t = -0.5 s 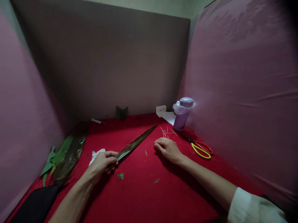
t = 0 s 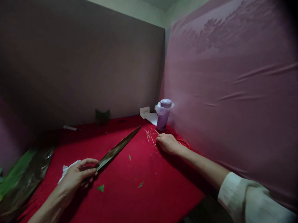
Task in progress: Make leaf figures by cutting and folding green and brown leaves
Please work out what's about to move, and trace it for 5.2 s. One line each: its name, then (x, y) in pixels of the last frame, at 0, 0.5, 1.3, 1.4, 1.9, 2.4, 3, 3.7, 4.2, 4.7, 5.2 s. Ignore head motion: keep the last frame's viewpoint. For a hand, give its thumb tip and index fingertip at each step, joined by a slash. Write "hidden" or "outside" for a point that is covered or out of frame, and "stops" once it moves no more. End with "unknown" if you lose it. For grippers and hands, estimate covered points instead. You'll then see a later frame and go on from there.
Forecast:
long brownish-green leaf: (113, 153) (110, 152) (110, 154) (110, 156) (109, 160) (101, 153) (111, 150) stops
wooden toothpick: (155, 145) (147, 144) (131, 151) (128, 152) (111, 159) (106, 151) (101, 162) stops
left hand: (99, 168)/(97, 163) (95, 171)/(97, 162) (90, 167)/(94, 160) (92, 168)/(95, 161) (96, 167)/(96, 166) (88, 160)/(88, 158) (97, 162)/(96, 158) (98, 160)/(98, 159) stops
right hand: (157, 143)/(158, 143) (151, 146)/(150, 148) (117, 154)/(115, 159) (117, 155)/(116, 161) (120, 156)/(118, 162) (113, 152)/(112, 155) (108, 166)/(105, 170) (109, 167)/(106, 170) stops

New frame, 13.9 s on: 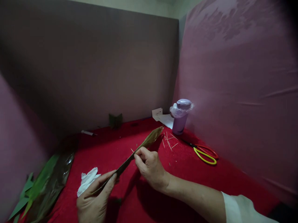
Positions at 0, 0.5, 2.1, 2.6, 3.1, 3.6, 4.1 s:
long brownish-green leaf: (128, 162) (126, 164) (120, 164) (116, 166) (112, 168) (107, 170) (107, 169)
wooden toothpick: (133, 152) (132, 154) (143, 141) (160, 129) (159, 128) (159, 128) (159, 126)
left hand: (117, 176)/(113, 171) (113, 172)/(112, 169) (110, 175)/(108, 170) unknown
right hand: (138, 156)/(137, 162) (136, 157)/(137, 163) (147, 144)/(145, 147) (159, 129)/(160, 132) (163, 131)/(162, 126) (161, 132)/(161, 131) (161, 130)/(160, 128)

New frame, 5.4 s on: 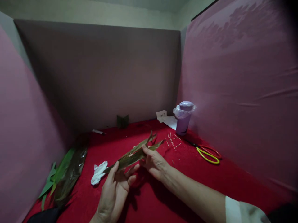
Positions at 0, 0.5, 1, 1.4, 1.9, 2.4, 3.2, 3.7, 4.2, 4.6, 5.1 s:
long brownish-green leaf: (133, 156) (149, 160) (140, 167) (146, 181) (145, 180) (147, 188) (149, 193) (150, 193) (149, 191) (149, 189) (150, 183)
scissors with yellow and red handles: (203, 151) (203, 151) (203, 151) (203, 151) (203, 151) (210, 156) (164, 219) (162, 207) (159, 206) stops
left hand: (124, 163)/(126, 154) (135, 182)/(136, 181) (136, 169)/(137, 171) (143, 173)/(140, 173) (145, 177)/(138, 167) (146, 182)/(144, 175) (147, 187)/(143, 179) (148, 187)/(144, 178) (148, 188)/(146, 179) (148, 186)/(145, 177) (150, 188)/(143, 168)
right hand: (143, 145)/(139, 147) (145, 151)/(143, 147) (143, 150)/(139, 151) (149, 147)/(150, 150) (185, 149)/(182, 151) (217, 162)/(210, 153) outside/(160, 215) outside/(161, 204) (151, 219)/(153, 199) outside/(154, 204) outside/(154, 205)

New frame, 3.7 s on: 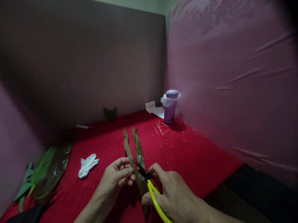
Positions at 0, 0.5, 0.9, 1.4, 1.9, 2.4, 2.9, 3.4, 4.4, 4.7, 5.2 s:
long brownish-green leaf: (139, 173) (138, 172) (137, 171) (138, 166) (137, 164) (136, 164) (136, 165) (134, 168) stops
scissors with yellow and red handles: (151, 185) (148, 182) (147, 182) (146, 183) (146, 182) (146, 182) (146, 183) (145, 187) (144, 185) (144, 185) (144, 181)
left hand: (136, 169)/(133, 162) (137, 169)/(134, 163) (136, 168)/(133, 161) (138, 169)/(131, 154) (138, 169)/(131, 153) (137, 168)/(130, 152) (131, 162)/(130, 153) (128, 161)/(126, 157) (128, 162)/(126, 155) stops
right hand: (143, 204)/(149, 181) (138, 193)/(140, 177) (141, 199)/(142, 183) (140, 200)/(143, 183) (142, 198)/(143, 181) (142, 196)/(141, 178) (142, 198)/(139, 180) (141, 208)/(139, 180) (145, 199)/(139, 177) (142, 201)/(138, 177) (138, 212)/(138, 178)

